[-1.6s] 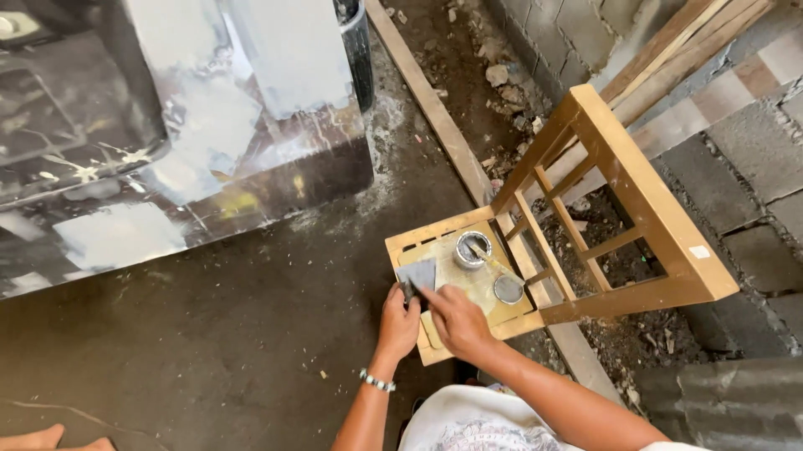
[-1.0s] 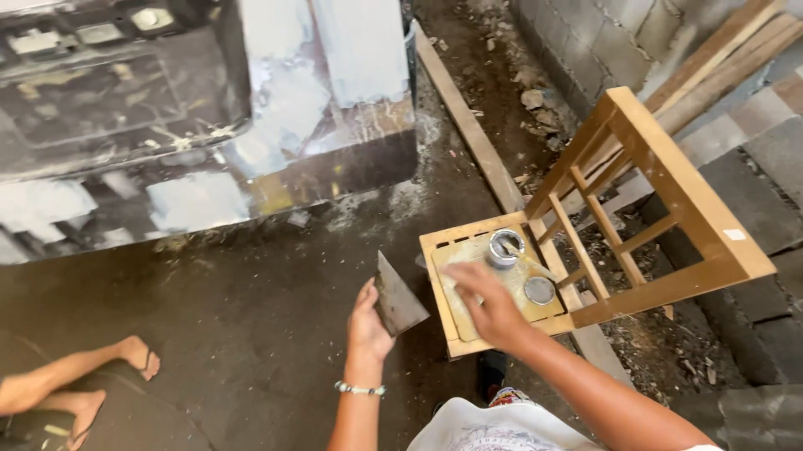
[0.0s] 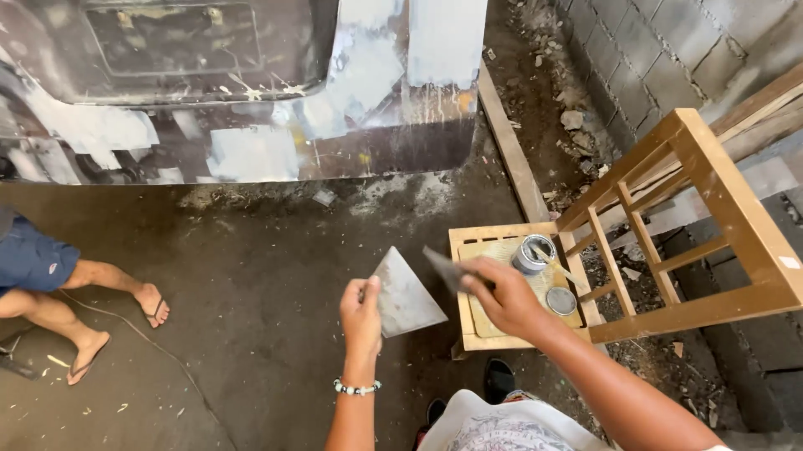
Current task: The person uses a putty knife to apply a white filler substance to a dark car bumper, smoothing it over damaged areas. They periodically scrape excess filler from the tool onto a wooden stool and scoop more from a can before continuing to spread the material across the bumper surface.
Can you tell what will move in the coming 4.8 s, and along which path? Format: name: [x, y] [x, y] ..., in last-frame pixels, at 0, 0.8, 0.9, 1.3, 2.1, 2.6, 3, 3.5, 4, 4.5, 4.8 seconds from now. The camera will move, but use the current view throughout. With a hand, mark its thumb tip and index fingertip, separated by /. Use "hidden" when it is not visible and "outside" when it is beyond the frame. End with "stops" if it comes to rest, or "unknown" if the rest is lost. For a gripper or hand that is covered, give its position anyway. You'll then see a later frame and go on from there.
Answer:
trapezoid metal putty knife: [403, 297] [401, 282] [394, 284] [400, 274] [396, 284] [399, 285] [400, 278] stops
trapezoid metal putty knife: [445, 269] [465, 268] [451, 273] hidden hidden hidden hidden hidden hidden hidden hidden
left hand: [378, 283]/[382, 292] [383, 286]/[381, 301] [375, 287]/[374, 308] [385, 281]/[383, 260] [367, 280]/[393, 265] [366, 274]/[398, 258] [362, 266]/[401, 254] [371, 264]/[393, 248] [365, 270]/[402, 252] [362, 273]/[399, 248] [366, 277]/[396, 254]
right hand: [467, 281]/[459, 269] [466, 267]/[463, 266] [462, 272]/[458, 266] [424, 322]/[408, 294] [423, 322]/[400, 290] [426, 313]/[403, 281] [426, 314]/[405, 284] [434, 327]/[409, 297] [447, 321]/[416, 294] [431, 301]/[406, 273] [429, 299]/[404, 270]

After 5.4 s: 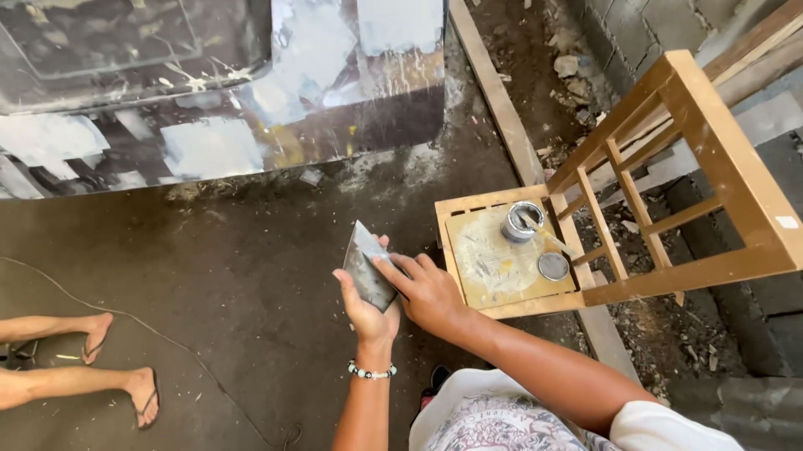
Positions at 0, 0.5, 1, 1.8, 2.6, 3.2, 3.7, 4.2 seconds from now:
trapezoid metal putty knife: [369, 267] [372, 272] [371, 284] [426, 312] [413, 352] [421, 326] [392, 317] [372, 316]
trapezoid metal putty knife: hidden hidden hidden [407, 259] [415, 272] [422, 283] [406, 295] [388, 315]
left hand: [335, 275]/[366, 242] [336, 276]/[369, 243] [340, 287]/[366, 253] [408, 309]/[410, 300] [402, 336]/[419, 319] [412, 301]/[431, 311] [393, 295]/[412, 288] [370, 297]/[392, 284]
right hand: [403, 285]/[374, 257] [405, 286]/[378, 260] [400, 301]/[373, 274] [426, 273]/[406, 251] [481, 369]/[458, 391] [451, 300]/[423, 296] [435, 319]/[409, 311] [406, 333]/[379, 322]

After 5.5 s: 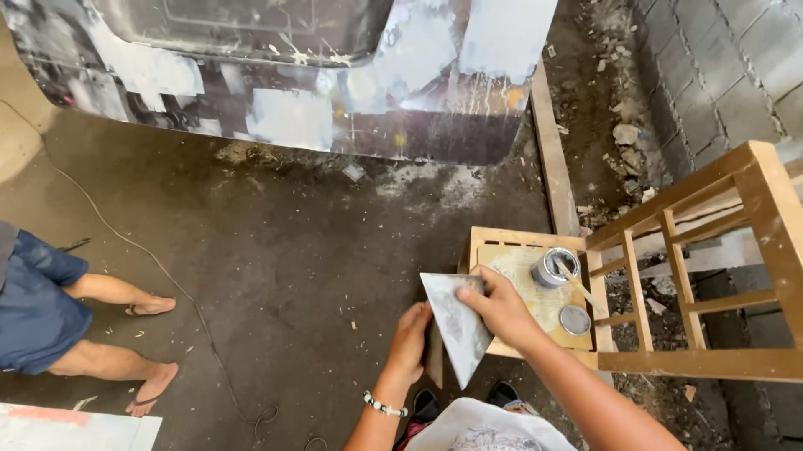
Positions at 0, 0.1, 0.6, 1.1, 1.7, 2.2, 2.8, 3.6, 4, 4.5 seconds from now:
trapezoid metal putty knife: [434, 351] [426, 317] [449, 302] [497, 286] [524, 281] [530, 273] [530, 272] [532, 270] [541, 263] [559, 251]
trapezoid metal putty knife: [457, 322] [470, 304] [513, 332] [576, 324] [575, 320] [616, 344] [603, 344] [574, 332] [564, 340] [534, 303]
wooden stir stick: [578, 287] [578, 287] [578, 287] [578, 287] [578, 273] [607, 278] [601, 273] [593, 269] [605, 273] [605, 273]
left hand: [424, 307]/[438, 304] [411, 294]/[421, 293] [437, 288]/[429, 302] [487, 277]/[492, 283] [518, 277]/[513, 278] [522, 264]/[517, 265] [521, 258]/[519, 265] [519, 254]/[513, 259] [530, 246]/[529, 253] [550, 229]/[549, 238]
right hand: [458, 291]/[466, 290] [473, 290]/[478, 287] [523, 318]/[521, 319] [573, 317]/[569, 327] [581, 284]/[579, 289] [620, 301]/[611, 310] [596, 310]/[588, 293] [580, 294]/[579, 310] [574, 321]/[564, 329] [557, 297]/[544, 298]

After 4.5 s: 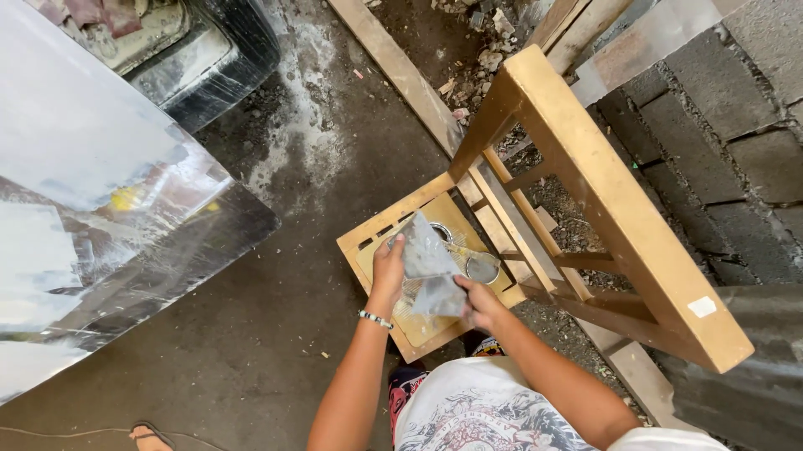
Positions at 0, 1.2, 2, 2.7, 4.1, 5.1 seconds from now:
trapezoid metal putty knife: [424, 249] [325, 330] outside outside outside [110, 432]
trapezoid metal putty knife: [439, 297] [401, 341] outside outside [186, 393] outside
left hand: [400, 236]/[408, 237] [283, 338]/[295, 322] outside outside outside outside/[136, 430]
right hand: [457, 277]/[447, 283] [413, 341]/[410, 335] outside/[290, 441] outside [176, 383]/[181, 373] outside

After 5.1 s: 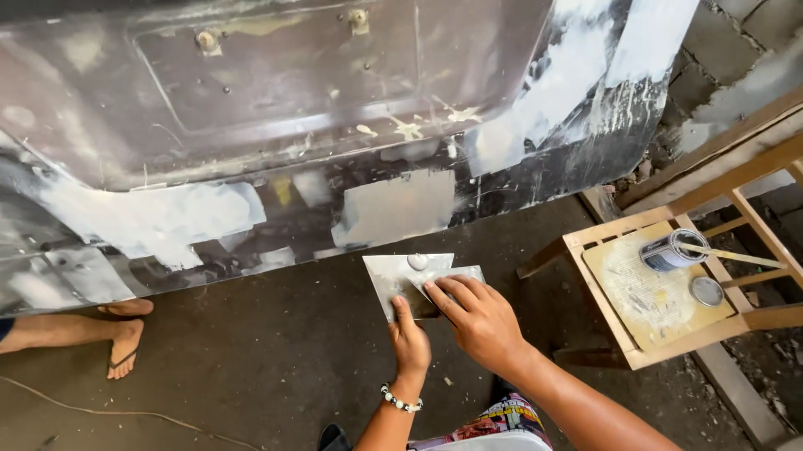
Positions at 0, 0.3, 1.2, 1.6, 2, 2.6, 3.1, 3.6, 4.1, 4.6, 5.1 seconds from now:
trapezoid metal putty knife: [401, 281] [397, 287] [400, 284] [394, 292] [390, 289] [388, 280] [387, 279] [386, 285] [374, 290] [377, 283] [374, 280]
trapezoid metal putty knife: [449, 283] [439, 285] [435, 307] [470, 202] [457, 183] [453, 192] [453, 217] [459, 239] [456, 222] [440, 178] [444, 209]
left hand: [395, 300]/[419, 290] [394, 308]/[415, 293] [389, 303]/[412, 296] [380, 305]/[403, 293] [377, 301]/[397, 291] [390, 294]/[393, 283] [389, 294]/[390, 282] [387, 300]/[386, 285] [376, 303]/[375, 289] [377, 297]/[376, 284] [374, 295]/[370, 279]
right hand: [456, 318]/[429, 282] [448, 322]/[421, 285] [440, 334]/[421, 310] [471, 224]/[451, 199] [451, 205]/[434, 181] [440, 211]/[430, 190] [443, 232]/[432, 215] [451, 259]/[436, 241] [457, 246]/[441, 225] [436, 198]/[418, 176] [434, 229]/[418, 208]

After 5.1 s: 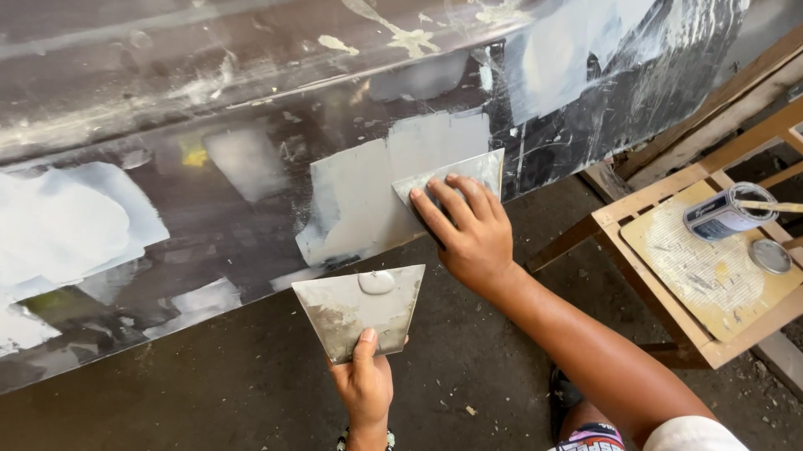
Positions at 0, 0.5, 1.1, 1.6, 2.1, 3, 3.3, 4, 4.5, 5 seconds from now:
trapezoid metal putty knife: [363, 311] [358, 319] [365, 317] [370, 315] [372, 313] [367, 319] [366, 313] [360, 325] stops
trapezoid metal putty knife: [452, 184] [454, 225] [462, 273] [419, 305] [451, 262] [471, 221] [490, 213] [461, 228] [451, 232] [458, 251]
left hand: [367, 333]/[357, 310] [364, 341]/[348, 314] [370, 340]/[358, 318] [385, 341]/[384, 320] [380, 341]/[385, 323] [376, 347]/[366, 318] [373, 345]/[383, 324] [369, 352]/[367, 322] [362, 353]/[357, 323] [361, 354]/[357, 325]
right hand: [441, 218]/[415, 189] [444, 252]/[420, 233] [481, 304]/[454, 271] [434, 342]/[399, 312] [459, 299]/[429, 273] [457, 248]/[445, 233] [472, 245]/[466, 235] [444, 257]/[435, 247] [439, 263]/[426, 250] [444, 281]/[437, 269]

